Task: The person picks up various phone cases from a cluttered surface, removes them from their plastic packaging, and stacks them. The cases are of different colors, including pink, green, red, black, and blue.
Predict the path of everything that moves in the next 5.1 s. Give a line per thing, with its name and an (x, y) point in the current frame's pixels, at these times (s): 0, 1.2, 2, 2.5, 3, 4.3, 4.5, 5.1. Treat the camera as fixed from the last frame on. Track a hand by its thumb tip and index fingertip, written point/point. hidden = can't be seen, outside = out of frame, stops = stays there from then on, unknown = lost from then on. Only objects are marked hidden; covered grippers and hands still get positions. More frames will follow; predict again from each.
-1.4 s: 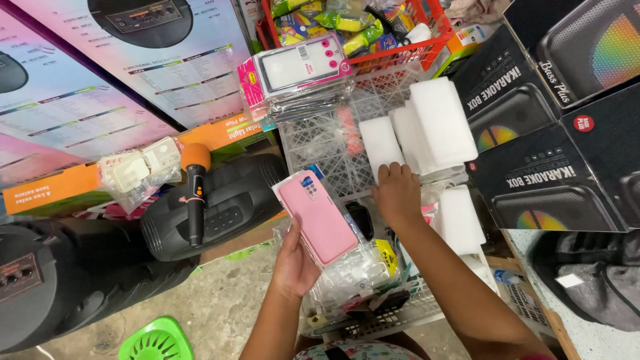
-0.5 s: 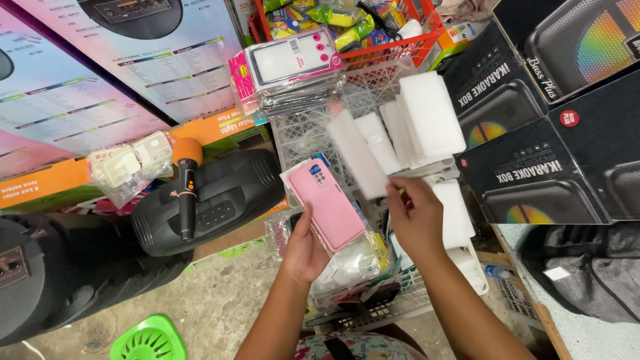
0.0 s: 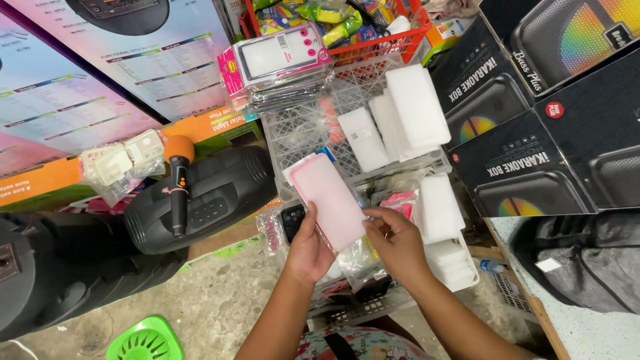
pink phone case: (326, 203) (349, 234) (379, 251) (403, 270) (395, 260) (393, 282) (386, 288) (385, 273)
clear bag with blue header: (314, 155) (341, 184) (375, 199) (406, 219) (371, 215) (315, 221) (331, 219) (368, 237)
plain white foam sheet: (331, 204) (351, 236) (381, 252) (404, 271) (395, 261) (393, 282) (386, 288) (385, 273)
left hand: (309, 203)/(335, 198) (351, 242)/(355, 226) (385, 259)/(387, 241) (406, 284)/(407, 268) (388, 271)/(380, 233) (339, 242)/(327, 211) (345, 247)/(345, 218) (369, 252)/(376, 242)
right hand: (364, 227)/(364, 215) (372, 277)/(382, 241) (387, 302)/(406, 253) (427, 243)/(425, 252) (408, 268)/(405, 258) (415, 280)/(407, 269) (411, 287)/(402, 274) (410, 281)/(424, 242)

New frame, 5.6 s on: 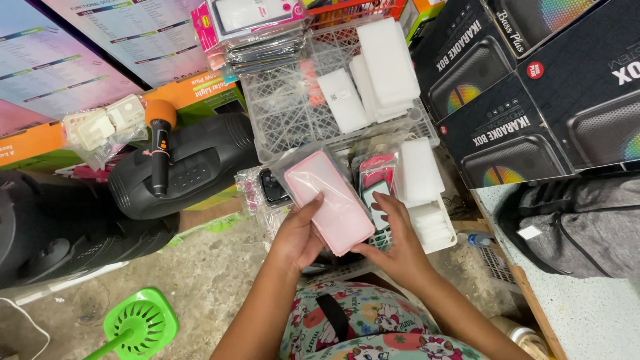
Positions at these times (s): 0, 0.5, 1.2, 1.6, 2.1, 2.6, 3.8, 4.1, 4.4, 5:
pink phone case: (330, 203) (332, 183) (316, 168) (319, 169) (318, 169) (322, 171) (312, 170) (318, 176) (320, 185) (335, 200)
clear bag with blue header: (320, 188) (326, 172) (308, 158) (310, 160) (309, 162) (315, 162) (301, 163) (305, 170) (307, 178) (328, 199)
plain white foam sheet: (330, 203) (332, 183) (316, 168) (319, 169) (318, 169) (322, 171) (312, 170) (318, 176) (320, 185) (339, 201)
left hand: (318, 197)/(323, 186) (342, 215)/(344, 199) (339, 211)/(334, 181) (341, 213)/(334, 185) (340, 210)/(336, 182) (342, 214)/(334, 182) (348, 209)/(334, 188) (354, 211)/(342, 197) (355, 214)/(351, 209) (361, 226)/(366, 215)
right hand: (356, 249)/(377, 194) (356, 229)/(374, 185) (361, 238)/(363, 216) (365, 238)/(365, 227) (375, 237)/(367, 226) (367, 244)/(361, 235) (371, 230)/(377, 218) (374, 224)/(379, 213) (375, 220)/(378, 212) (376, 214)/(380, 215)

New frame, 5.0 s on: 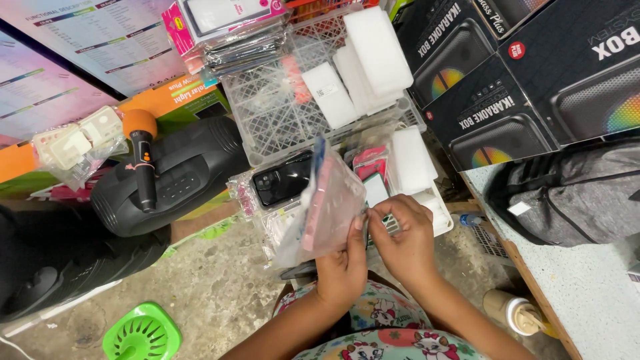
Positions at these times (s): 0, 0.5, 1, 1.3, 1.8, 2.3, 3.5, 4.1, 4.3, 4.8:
pink phone case: (330, 203) (340, 216) (344, 220) (319, 209) (325, 194) (314, 178) (353, 191) (301, 189) (287, 180) (247, 66)
clear bag with blue header: (323, 203) (334, 219) (336, 225) (305, 210) (311, 189) (302, 171) (349, 181) (291, 182) (277, 179) (237, 71)
plain white foam sheet: (334, 204) (344, 216) (348, 220) (321, 209) (327, 194) (314, 178) (353, 191) (301, 189) (287, 180) (247, 66)
left hand: (358, 227)/(363, 215) (362, 234)/(360, 208) (366, 236)/(368, 217) (357, 228)/(365, 226) (361, 226)/(367, 223) (353, 218)/(334, 195) (371, 244)/(369, 211) (314, 209)/(315, 194) (279, 203)/(279, 190) (198, 111)/(198, 103)
right hand: (372, 214)/(377, 215) (375, 223)/(374, 215) (379, 222)/(378, 223) (384, 220)/(382, 220) (392, 229)/(376, 222) (387, 237)/(384, 230) (369, 229)/(371, 193) (338, 226)/(331, 216) (333, 193)/(328, 185) (288, 51)/(294, 31)

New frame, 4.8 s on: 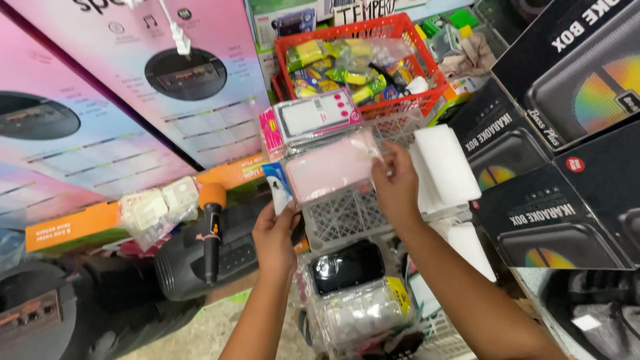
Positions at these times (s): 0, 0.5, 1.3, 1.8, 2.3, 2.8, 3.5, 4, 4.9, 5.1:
pink phone case: (330, 166) (318, 102) (311, 108) stops
clear bag with blue header: (320, 169) (309, 104) (302, 111) stops
plain white foam sheet: (330, 166) (318, 102) (311, 108) stops
green-edged phone case: (435, 287) (435, 287) (435, 287) (435, 287) (435, 287) (449, 282) (463, 320) (324, 304) (306, 287) (316, 283)
clear bag with pink header: hidden hidden hidden (437, 264) (426, 249) (447, 261) (467, 313) (341, 301) (320, 283) (325, 274)
white foam sheet with QR label: (389, 185) (389, 185) (389, 185) (389, 185) (389, 185) (389, 185) (389, 185) (379, 179) (374, 187) (374, 195)
left hand: (290, 206)/(289, 198) (278, 126)/(275, 120) (304, 234)/(303, 232) (416, 272)/(414, 261) (417, 261)/(414, 252) (438, 271)/(439, 265) (459, 344)/(454, 309) (333, 311)/(332, 298) (286, 290)/(307, 276) (295, 288)/(315, 272)
right hand: (375, 163)/(382, 148) (356, 94)/(360, 88) (360, 176)/(354, 167) (452, 303)/(449, 286) (428, 277)/(423, 267) (468, 277)/(462, 269) (495, 307)/(487, 293) (375, 212)/(383, 201) (388, 209)/(391, 207) (389, 228)/(390, 220)

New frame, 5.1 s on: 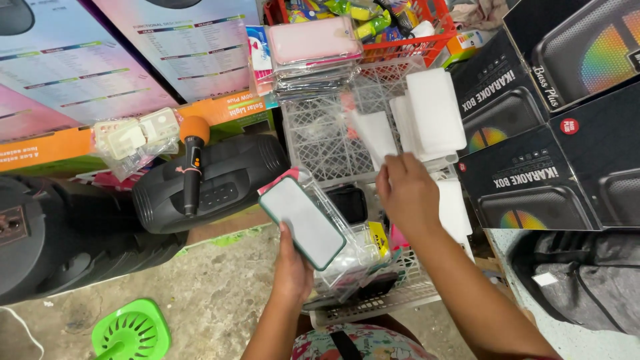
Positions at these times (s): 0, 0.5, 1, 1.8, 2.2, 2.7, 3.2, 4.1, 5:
green-edged phone case: (302, 223) (340, 219) (355, 233) (444, 240) (450, 281) (432, 288) (440, 285) (433, 288) (428, 294)
clear bag with pink header: (312, 214) (354, 206) (359, 213) (378, 246) (354, 236) (352, 244) (347, 243) (362, 259) (398, 249)
white foam sheet with QR label: (370, 140) (340, 216) (349, 225) (428, 226) (437, 266) (420, 272) (427, 267) (421, 272) (415, 275)
left hand: (281, 224)/(302, 213) (322, 232)/(352, 225) (351, 243)/(353, 227) (384, 256)/(370, 216) (368, 245)/(355, 219) (368, 249)/(372, 236) (373, 249)/(370, 243) (407, 283)/(395, 246) (423, 288)/(418, 264)
right hand: (384, 169)/(386, 161) (351, 270)/(349, 247) (378, 262)/(395, 238) (467, 265)/(475, 253) (478, 303)/(481, 288) (460, 307)/(458, 293) (467, 309)/(470, 294) (455, 305)/(459, 284) (446, 315)/(462, 268)

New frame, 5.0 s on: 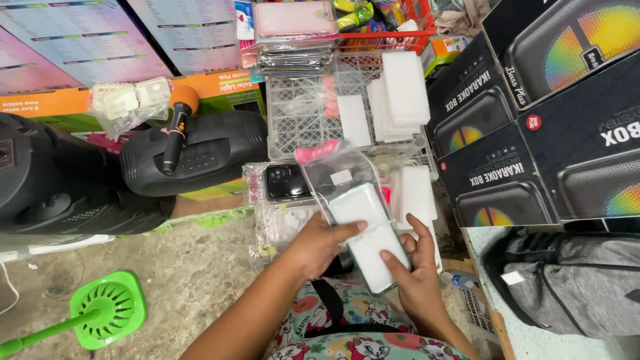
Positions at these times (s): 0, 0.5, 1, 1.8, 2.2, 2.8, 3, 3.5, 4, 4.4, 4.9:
green-edged phone case: (369, 237) (343, 216) (346, 189) (337, 200) (330, 199) (298, 197) (280, 188) (256, 165) (274, 26) outside outside
clear bag with pink header: (342, 190) (316, 184) (342, 182) (331, 194) (323, 192) (289, 192) (270, 185) (245, 165) (263, 29) outside outside
white foam sheet with QR label: (369, 237) (343, 216) (346, 189) (337, 200) (330, 199) (298, 197) (280, 188) (256, 165) (274, 26) outside outside
left hand: (362, 226)/(363, 211) (329, 199)/(336, 197) (359, 235)/(360, 215) (349, 234)/(360, 222) (355, 246)/(355, 235) (325, 231)/(329, 221) (311, 215)/(314, 209) (273, 181)/(282, 178) (229, 55)/(230, 59) (241, 9)/(241, 10) (232, 3)/(229, 6)
right hand: (383, 255)/(404, 217) (375, 268)/(396, 219) (369, 244)/(399, 198) (375, 228)/(381, 229) (364, 231)/(378, 209) (369, 202)/(357, 210) (327, 221)/(322, 213) (298, 182)/(296, 169) (319, 43)/(326, 24) outside outside

